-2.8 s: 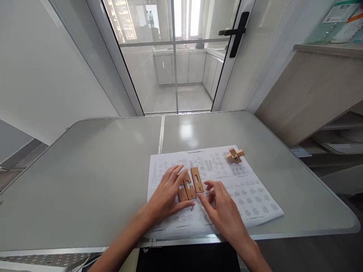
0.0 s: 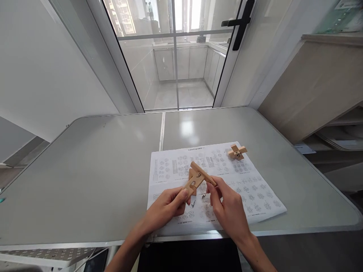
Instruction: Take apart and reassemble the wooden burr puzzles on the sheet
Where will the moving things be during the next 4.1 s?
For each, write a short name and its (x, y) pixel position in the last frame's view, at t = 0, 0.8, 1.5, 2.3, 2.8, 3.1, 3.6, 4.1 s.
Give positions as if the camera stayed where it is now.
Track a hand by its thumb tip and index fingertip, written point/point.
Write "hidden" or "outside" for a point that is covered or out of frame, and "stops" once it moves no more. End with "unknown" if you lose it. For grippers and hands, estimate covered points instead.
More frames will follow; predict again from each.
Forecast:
wooden piece with long slot: (204, 174) (201, 179) (199, 182) (200, 185) (190, 192) (187, 197) (168, 186) (163, 187)
notched wooden piece marked 3: (194, 184) (192, 188) (191, 189) (193, 190) (192, 186) (190, 189) (169, 179) (165, 179)
left hand: (189, 189)/(187, 206) (186, 192)/(183, 210) (185, 192)/(184, 211) (187, 193)/(188, 213) (189, 192)/(191, 209) (186, 196)/(189, 213) (169, 190)/(170, 204) (164, 190)/(167, 202)
right hand: (210, 185)/(205, 185) (210, 191)/(202, 183) (206, 197)/(199, 188) (210, 199)/(201, 190) (203, 204)/(191, 194) (205, 208)/(190, 196) (195, 203)/(193, 183) (190, 194)/(187, 172)

